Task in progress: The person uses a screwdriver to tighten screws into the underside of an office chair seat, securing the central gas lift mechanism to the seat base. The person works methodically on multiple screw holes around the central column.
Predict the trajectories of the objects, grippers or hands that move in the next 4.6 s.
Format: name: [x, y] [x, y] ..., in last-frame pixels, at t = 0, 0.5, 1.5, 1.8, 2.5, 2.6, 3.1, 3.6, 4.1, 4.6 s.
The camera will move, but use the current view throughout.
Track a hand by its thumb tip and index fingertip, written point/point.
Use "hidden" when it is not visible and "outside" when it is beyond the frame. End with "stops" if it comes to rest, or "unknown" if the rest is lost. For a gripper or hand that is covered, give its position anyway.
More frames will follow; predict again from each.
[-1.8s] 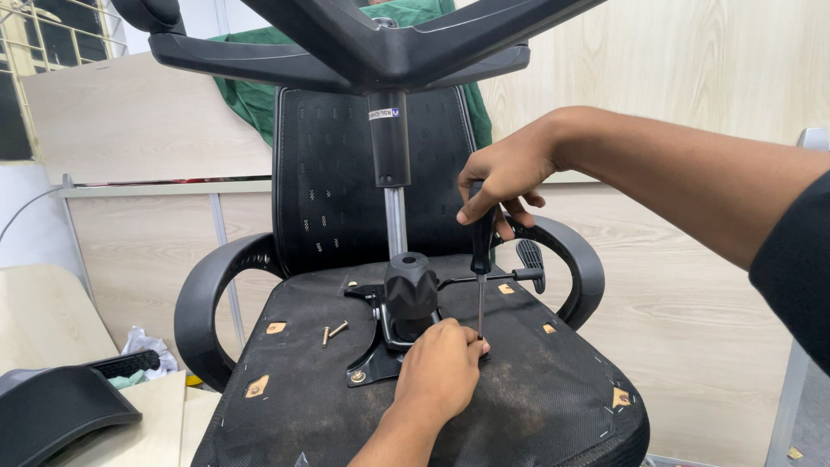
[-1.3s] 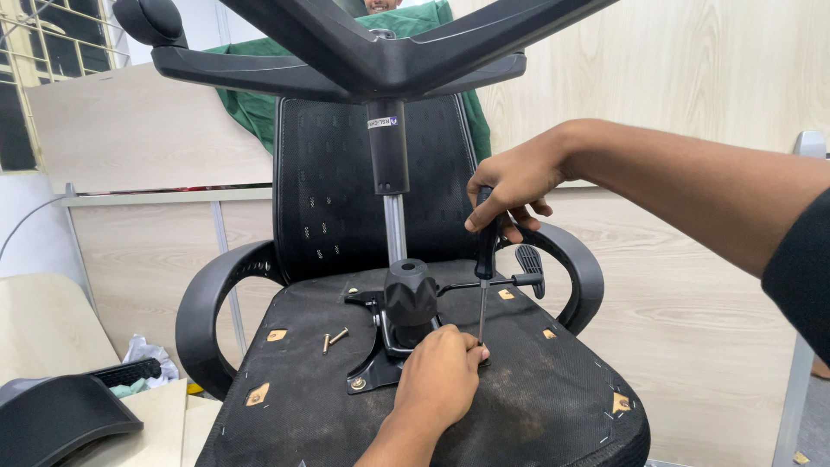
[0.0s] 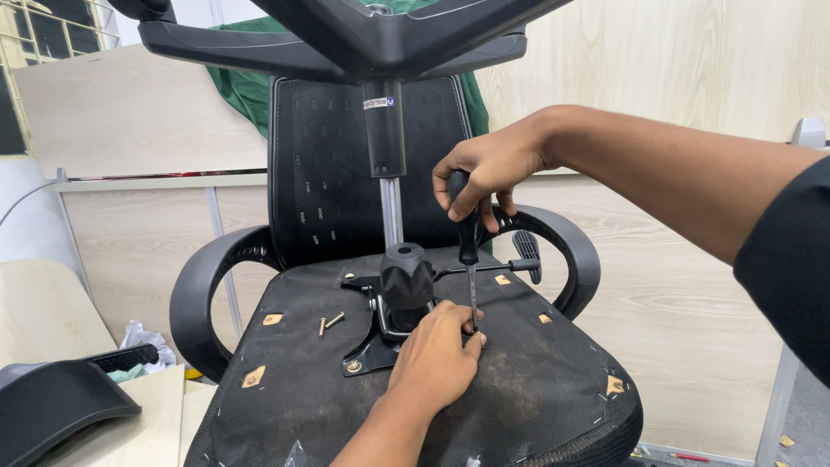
black-handled screwdriver: [468, 246] [471, 247] [460, 246] [461, 245] [462, 244] [462, 244] [455, 246] [442, 255] [448, 260] [436, 251]
right hand: [460, 219]/[457, 212] [474, 212]/[469, 210] [440, 215]/[445, 215] [443, 216]/[445, 210] [431, 199]/[424, 197] [425, 193]/[419, 192] [424, 186]/[425, 182] [405, 200]/[396, 186] [408, 199]/[406, 177] [406, 208]/[393, 189]

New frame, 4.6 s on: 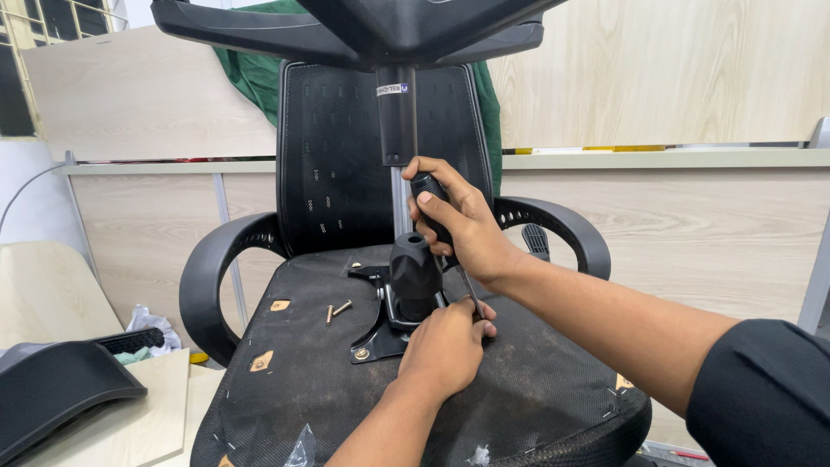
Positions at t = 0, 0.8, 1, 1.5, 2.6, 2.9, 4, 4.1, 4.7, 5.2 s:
black-handled screwdriver: [447, 241] [461, 242] [458, 243] [481, 236] [488, 235] [491, 236] [481, 236] [479, 236] [483, 237] [473, 237]
right hand: [418, 198]/[405, 178] [444, 184]/[424, 160] [432, 187]/[416, 163] [462, 180]/[464, 153] [500, 165]/[476, 152] [501, 175]/[488, 153] [485, 182]/[466, 147] [483, 185]/[467, 152] [478, 195]/[473, 153] [467, 191]/[458, 154]

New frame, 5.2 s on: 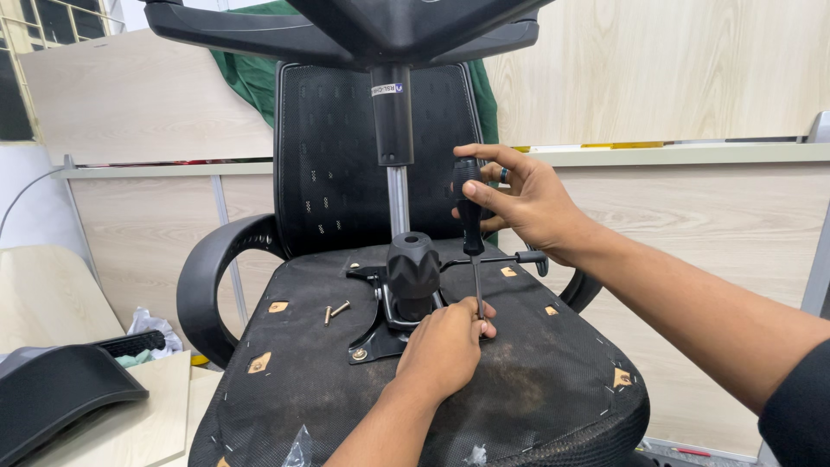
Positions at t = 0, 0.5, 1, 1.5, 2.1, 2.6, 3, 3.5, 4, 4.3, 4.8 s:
black-handled screwdriver: [472, 237] [475, 237] [476, 237] [475, 237] [488, 238] [497, 237] [498, 239] [490, 239] [490, 239] [484, 239] [476, 239]
right hand: [465, 191]/[455, 154] [486, 191]/[466, 152] [471, 195]/[466, 154] [469, 201]/[463, 152] [494, 180]/[486, 156] [510, 185]/[500, 153] [504, 197]/[500, 159] [486, 194]/[480, 159] [485, 193]/[481, 163] [473, 193]/[465, 164] [466, 178]/[448, 162]

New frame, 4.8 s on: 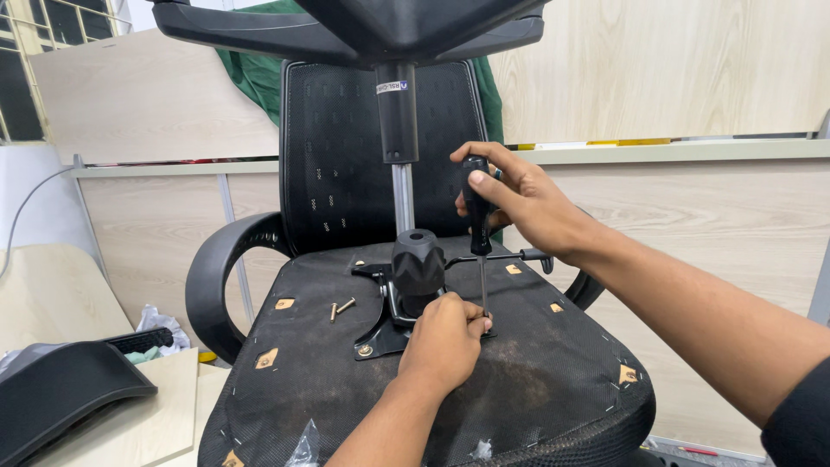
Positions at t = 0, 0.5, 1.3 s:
right hand: [470, 177]/[452, 161] [458, 200]/[448, 170] [470, 190]/[449, 160]

